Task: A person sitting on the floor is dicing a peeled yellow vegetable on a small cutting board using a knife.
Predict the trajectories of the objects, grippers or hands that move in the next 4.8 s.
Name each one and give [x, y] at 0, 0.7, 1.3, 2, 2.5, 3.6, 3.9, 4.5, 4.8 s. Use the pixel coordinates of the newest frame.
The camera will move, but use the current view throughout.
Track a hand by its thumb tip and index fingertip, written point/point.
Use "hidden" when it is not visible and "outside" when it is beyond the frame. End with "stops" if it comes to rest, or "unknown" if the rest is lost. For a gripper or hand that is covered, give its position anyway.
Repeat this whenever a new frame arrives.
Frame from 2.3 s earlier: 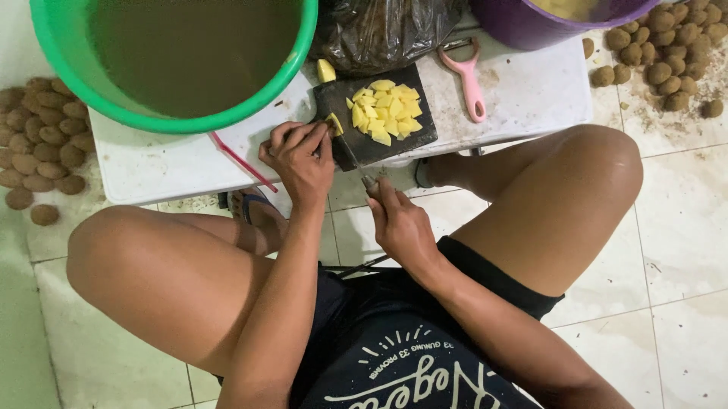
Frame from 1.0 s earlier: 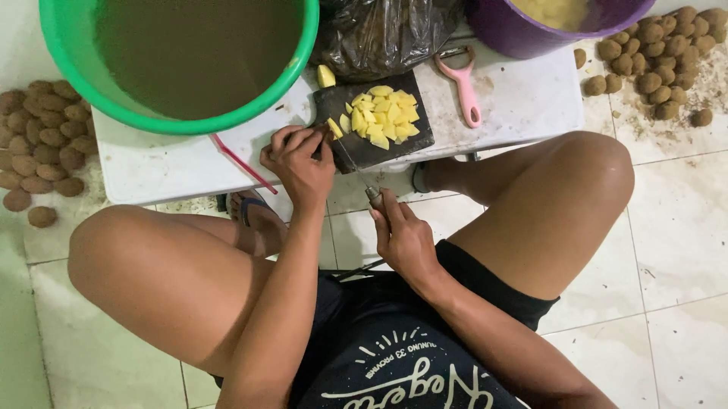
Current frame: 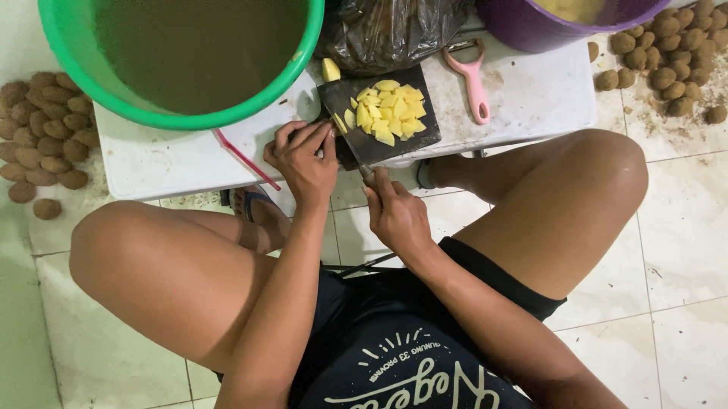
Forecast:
kitchen knife: [358, 161] [372, 170] [367, 180] [361, 168] [371, 177] [369, 181] [369, 181] [363, 170] [361, 164]
right hand: [365, 189]/[373, 167] [383, 205]/[390, 188] [376, 211]/[384, 184] [368, 199]/[376, 178] [384, 212]/[392, 195] [378, 215]/[385, 189] [378, 214]/[384, 190] [370, 200]/[377, 182] [371, 193]/[377, 174]

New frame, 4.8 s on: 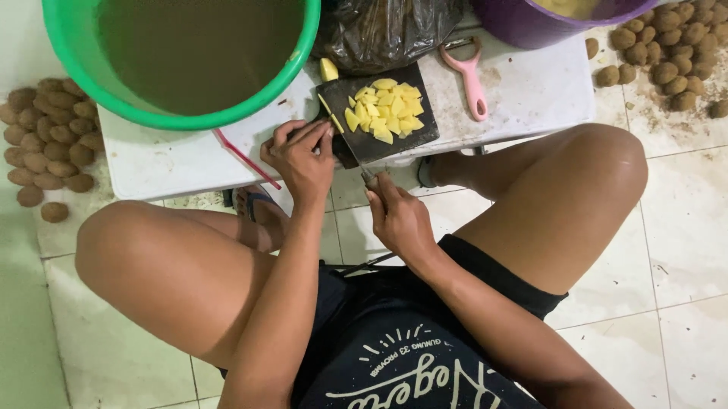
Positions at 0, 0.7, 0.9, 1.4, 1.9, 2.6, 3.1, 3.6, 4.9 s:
kitchen knife: [358, 164] [374, 174] [374, 175] [365, 171] [369, 175] [365, 183] [361, 172] [367, 176] [370, 183]
right hand: [369, 192]/[374, 173] [394, 216]/[401, 202] [394, 213]/[402, 197] [377, 204]/[387, 188] [382, 212]/[389, 189] [374, 215]/[380, 190] [366, 201]/[374, 180] [378, 211]/[386, 195] [383, 221]/[390, 197]

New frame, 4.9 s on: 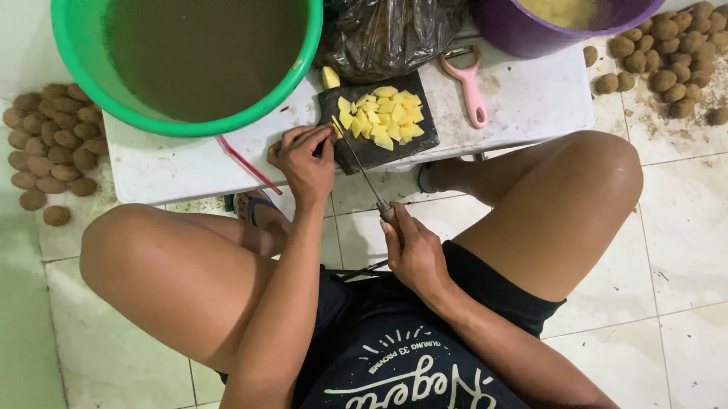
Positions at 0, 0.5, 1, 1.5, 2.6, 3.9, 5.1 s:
right hand: [384, 224]/[391, 200] [382, 220]/[389, 197] [379, 221]/[387, 199] [376, 219]/[382, 195] [386, 218]/[394, 197] [372, 207]/[381, 186] [380, 211]/[389, 192]

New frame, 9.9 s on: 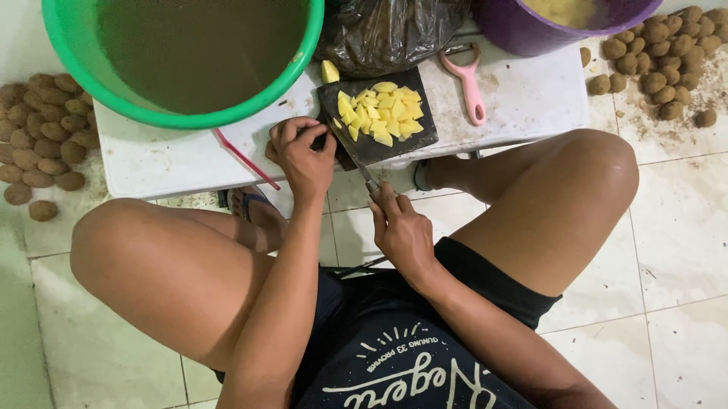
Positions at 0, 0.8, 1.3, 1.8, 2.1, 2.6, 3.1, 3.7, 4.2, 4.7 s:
kitchen knife: [363, 169] [371, 181] [370, 178] [370, 179] [366, 173] [377, 185] [377, 172] [425, 162] [404, 193] [388, 173]
peeled yellow potato wedge: [329, 72] [329, 72] [329, 72] [329, 72] [329, 72] [329, 72] [329, 72] [329, 72] [332, 86] [317, 122]
left hand: [330, 134]/[330, 132] [331, 131]/[330, 134] [329, 131]/[330, 132] [329, 133]/[330, 132] [329, 135]/[329, 133] [329, 130]/[332, 131] [324, 132]/[329, 124] [381, 134]/[372, 117] [338, 94]/[324, 69] [322, 122]/[312, 109]
right hand: [371, 204]/[379, 181] [383, 218]/[391, 194] [380, 214]/[389, 190] [380, 213]/[387, 188] [376, 209]/[383, 185] [386, 219]/[396, 196] [388, 210]/[397, 191] [444, 204]/[455, 181] [421, 228]/[428, 206] [402, 210]/[410, 190]

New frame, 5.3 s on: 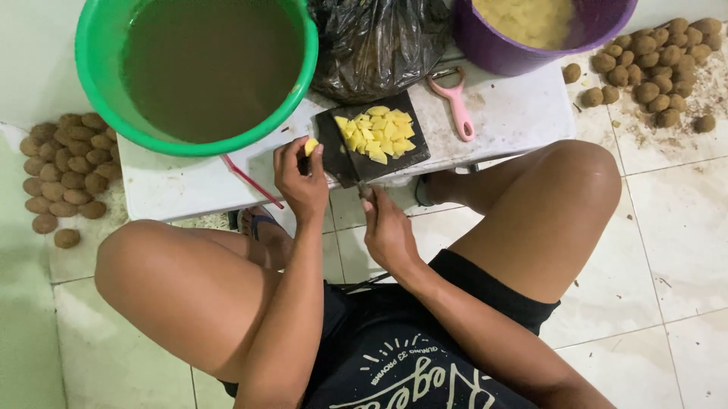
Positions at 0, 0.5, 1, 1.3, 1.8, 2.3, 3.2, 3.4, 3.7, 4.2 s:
kitchen knife: [358, 177] [362, 177] [361, 187] [366, 183] [364, 185] [361, 187] [361, 193] stops
peeled yellow potato wedge: [311, 147] [312, 148] [321, 145] [324, 145] [319, 142] [328, 147] [337, 149] stops
left hand: [319, 145]/[307, 138] [319, 147]/[309, 139] [325, 147]/[316, 137] [324, 148]/[317, 140] [316, 146]/[315, 134] [319, 147]/[323, 139] [325, 152]/[328, 147] stops
right hand: [363, 203]/[369, 189] [377, 215]/[383, 200] [376, 224]/[381, 206] [383, 219]/[388, 201] [379, 223]/[385, 205] [376, 223]/[382, 204] [375, 225]/[379, 201] [374, 227]/[378, 201] stops

